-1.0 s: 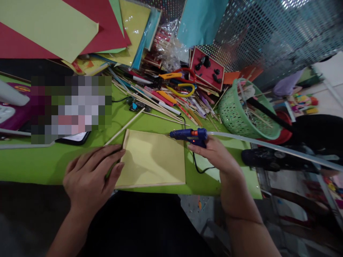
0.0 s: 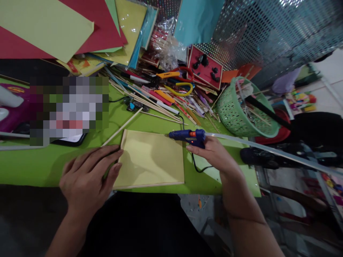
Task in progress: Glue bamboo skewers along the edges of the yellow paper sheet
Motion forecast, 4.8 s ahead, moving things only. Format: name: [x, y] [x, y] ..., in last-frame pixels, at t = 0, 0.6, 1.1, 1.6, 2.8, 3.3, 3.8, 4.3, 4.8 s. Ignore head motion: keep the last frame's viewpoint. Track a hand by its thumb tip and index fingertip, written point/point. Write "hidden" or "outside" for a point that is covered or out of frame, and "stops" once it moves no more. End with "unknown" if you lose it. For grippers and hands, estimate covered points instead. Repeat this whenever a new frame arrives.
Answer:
blue hot glue gun: [191, 136] [190, 135] [191, 136] [190, 136] [193, 136] [194, 136] [191, 136] [191, 137] [198, 137]
right hand: [185, 146]/[188, 146] [185, 146]/[184, 143] [187, 147]/[186, 144] [185, 146]/[187, 145] [188, 146]/[185, 142] [188, 146]/[186, 142] [186, 146]/[184, 143] [186, 147]/[186, 145] [192, 146]/[189, 142]

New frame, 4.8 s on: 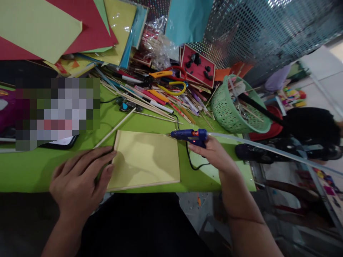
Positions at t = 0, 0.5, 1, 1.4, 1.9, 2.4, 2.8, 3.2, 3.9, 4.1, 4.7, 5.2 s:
blue hot glue gun: [192, 135] [191, 136] [192, 136] [192, 136] [197, 137] [194, 137] [194, 137] [202, 137] [196, 138] [200, 137] [195, 137] [203, 138]
right hand: [186, 145]/[184, 141] [186, 146]/[183, 141] [187, 146]/[185, 142] [188, 146]/[186, 143] [191, 145]/[189, 144] [189, 146]/[189, 145] [189, 146]/[188, 145] [195, 146]/[192, 145] [191, 147]/[189, 144] [193, 147]/[190, 143] [190, 147]/[187, 144] [196, 147]/[193, 144]

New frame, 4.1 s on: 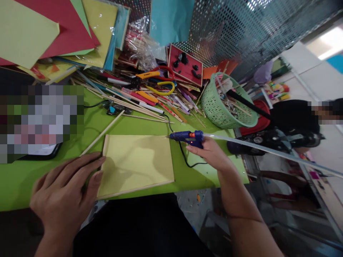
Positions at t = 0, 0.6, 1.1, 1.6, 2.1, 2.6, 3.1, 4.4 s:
blue hot glue gun: [190, 136] [186, 136] [193, 137] [191, 137] [201, 133] [210, 124] [206, 130] [203, 137]
bamboo skewer: [102, 133] [102, 133] [102, 133] [102, 133] [102, 133] [102, 133] [102, 133] [122, 134]
left hand: [97, 169]/[102, 158] [96, 169]/[102, 159] [96, 171]/[101, 158] [98, 170]/[102, 159] [96, 171]/[101, 157] [97, 171]/[103, 159] [91, 164]/[94, 147] [89, 151]/[92, 152]
right hand: [185, 146]/[182, 142] [182, 146]/[179, 143] [188, 146]/[185, 143] [186, 146]/[184, 143] [196, 141]/[195, 144] [210, 123]/[204, 132] [217, 123]/[199, 133] [148, 137]/[134, 127]

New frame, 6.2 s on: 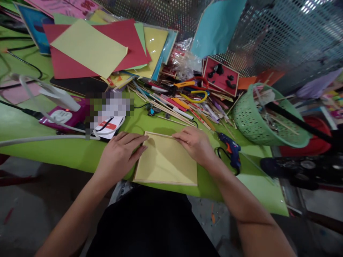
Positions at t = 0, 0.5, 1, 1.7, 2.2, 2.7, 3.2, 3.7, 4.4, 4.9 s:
bamboo skewer: [164, 136] [166, 135] [169, 136] [171, 136] [171, 136] [172, 136] [167, 136] [166, 135] [166, 135] [172, 137]
left hand: [145, 145]/[149, 138] [148, 143]/[151, 133] [147, 143]/[151, 133] [147, 142]/[152, 132] [148, 143]/[149, 133] [146, 142]/[150, 129] [145, 140]/[151, 131] [146, 141]/[151, 132] [142, 138]/[145, 129] [145, 139]/[149, 129]
right hand: [177, 137]/[172, 137] [177, 137]/[172, 137] [186, 134]/[180, 134] [201, 150]/[190, 141] [199, 149]/[190, 140] [200, 149]/[192, 139] [183, 144]/[173, 135] [181, 146]/[170, 137] [179, 148]/[174, 135] [193, 142]/[185, 135]

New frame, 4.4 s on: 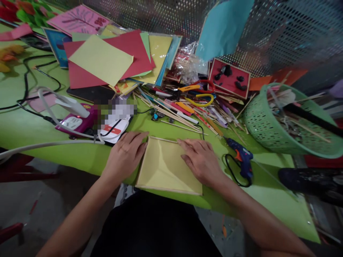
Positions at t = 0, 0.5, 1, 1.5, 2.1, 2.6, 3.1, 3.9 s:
bamboo skewer: [169, 141] [175, 142] [175, 142] [175, 143] [177, 142] [149, 150] [149, 155] [149, 155]
left hand: [145, 143]/[148, 134] [148, 144]/[153, 134] [148, 144]/[154, 136] [147, 143]/[151, 132] [159, 139]/[156, 141] [144, 159]/[140, 161] [148, 145]/[147, 148] [159, 116]/[162, 115]
right hand: [183, 154]/[178, 140] [196, 148]/[189, 140] [187, 154]/[182, 143] [181, 207]/[174, 183] [189, 189]/[176, 184] [193, 156]/[183, 153] [205, 140]/[197, 135] [197, 129]/[195, 131]

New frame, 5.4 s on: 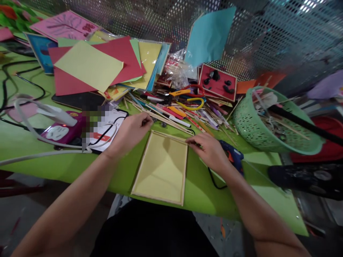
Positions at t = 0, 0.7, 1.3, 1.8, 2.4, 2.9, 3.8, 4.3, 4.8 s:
bamboo skewer: [170, 137] [170, 135] [173, 134] [173, 135] [175, 130] [194, 132] [170, 101] [166, 97] [165, 96]
orange-handled cutters: [181, 92] [181, 92] [181, 92] [181, 92] [181, 92] [181, 92] [180, 99] [179, 103] [187, 123]
left hand: [149, 123]/[151, 126] [153, 131]/[153, 132] [153, 129]/[153, 131] [153, 129]/[153, 131] [157, 125]/[159, 124] [190, 136]/[186, 139] [165, 107]/[163, 114] [163, 104]/[162, 111] [164, 102]/[163, 109]
right hand: [189, 143]/[186, 143] [188, 141]/[184, 141] [192, 139]/[189, 139] [189, 137]/[187, 139] [193, 134]/[191, 136] [197, 136]/[194, 139] [175, 113]/[168, 96] [179, 103]/[179, 89] [181, 130]/[178, 113]

